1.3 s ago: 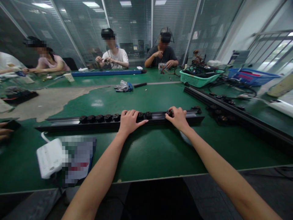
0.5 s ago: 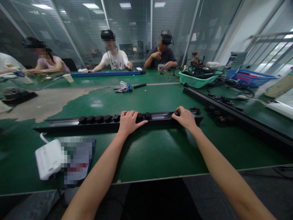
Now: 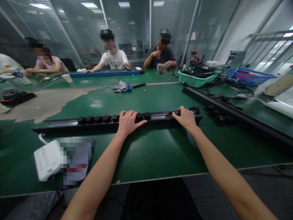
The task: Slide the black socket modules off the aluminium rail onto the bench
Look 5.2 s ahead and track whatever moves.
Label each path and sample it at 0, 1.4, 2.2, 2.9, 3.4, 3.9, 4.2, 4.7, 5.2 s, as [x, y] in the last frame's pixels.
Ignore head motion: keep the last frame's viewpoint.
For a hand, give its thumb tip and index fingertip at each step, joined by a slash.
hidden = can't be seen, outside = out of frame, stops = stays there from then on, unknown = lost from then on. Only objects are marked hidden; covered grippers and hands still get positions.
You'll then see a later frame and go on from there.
black socket module: [178, 112] [199, 111] [208, 112] stops
right hand: [173, 113]/[178, 112] [193, 111]/[198, 111] [203, 113]/[208, 112] [174, 109]/[172, 108] [146, 117]/[147, 114] [145, 117]/[145, 114] [144, 117]/[145, 115] [146, 117]/[147, 114] [149, 116]/[149, 115]

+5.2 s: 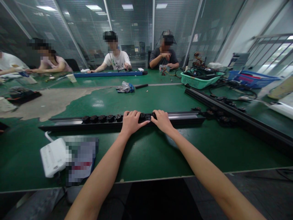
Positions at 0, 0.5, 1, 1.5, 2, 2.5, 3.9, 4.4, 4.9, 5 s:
black socket module: [154, 116] [157, 115] [159, 115] [161, 114] [163, 114] [163, 115] [164, 115] [167, 115] [168, 115] [170, 115]
right hand: [152, 116]/[152, 115] [155, 116]/[155, 114] [156, 116]/[157, 114] [158, 116]/[158, 114] [160, 116]/[160, 114] [160, 117]/[160, 114] [162, 116]/[161, 114] [164, 116]/[163, 114] [166, 116]/[165, 114] [166, 116]/[166, 114]

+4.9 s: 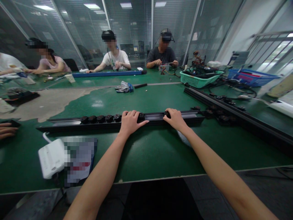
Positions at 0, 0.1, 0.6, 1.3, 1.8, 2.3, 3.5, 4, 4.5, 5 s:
black socket module: [168, 114] [169, 114] [171, 114] [171, 113] [172, 113] [173, 113] [176, 113] [177, 113] [179, 112] [181, 112]
right hand: [165, 116]/[165, 113] [165, 115]/[165, 113] [167, 115]/[168, 113] [168, 113]/[169, 113] [168, 113]/[170, 113] [169, 114]/[173, 112] [172, 113]/[176, 112] [173, 113]/[177, 112] [174, 113]/[179, 112] [176, 112]/[182, 111]

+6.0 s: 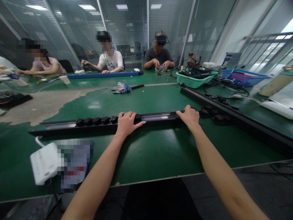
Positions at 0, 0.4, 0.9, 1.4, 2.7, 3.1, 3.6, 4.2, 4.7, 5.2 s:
black socket module: [183, 112] [187, 111] [193, 111] [197, 110] [207, 112] [207, 112] [207, 113] [206, 114] stops
right hand: [178, 112]/[185, 111] [183, 112]/[190, 110] [188, 111]/[196, 110] [192, 111]/[201, 110] [208, 114]/[213, 111] [208, 113]/[212, 111] [208, 113]/[212, 110] [203, 107]/[205, 106] [148, 124]/[143, 116] [140, 129]/[136, 118]

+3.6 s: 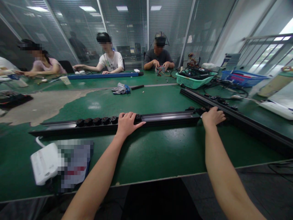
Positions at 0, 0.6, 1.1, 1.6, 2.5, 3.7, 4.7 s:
right hand: [208, 113]/[211, 111] [203, 107]/[205, 106] [148, 124]/[143, 116] [141, 129]/[137, 119] [140, 126]/[135, 117] [140, 127]/[135, 120] [141, 123]/[136, 121]

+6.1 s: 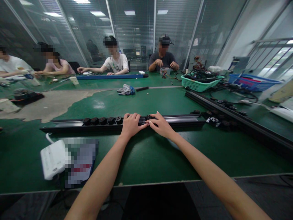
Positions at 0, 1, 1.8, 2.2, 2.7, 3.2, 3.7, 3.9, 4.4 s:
black socket module: [149, 119] [153, 118] [154, 119] [154, 118] [154, 118] [154, 118] [155, 118] [157, 118] [159, 119]
right hand: [150, 122]/[145, 122] [152, 121]/[151, 122] [152, 122]/[148, 120] [152, 120]/[149, 114] [152, 120]/[153, 114] [152, 120]/[152, 115] [153, 120]/[153, 115] [154, 120]/[155, 117] [155, 119]/[156, 118]

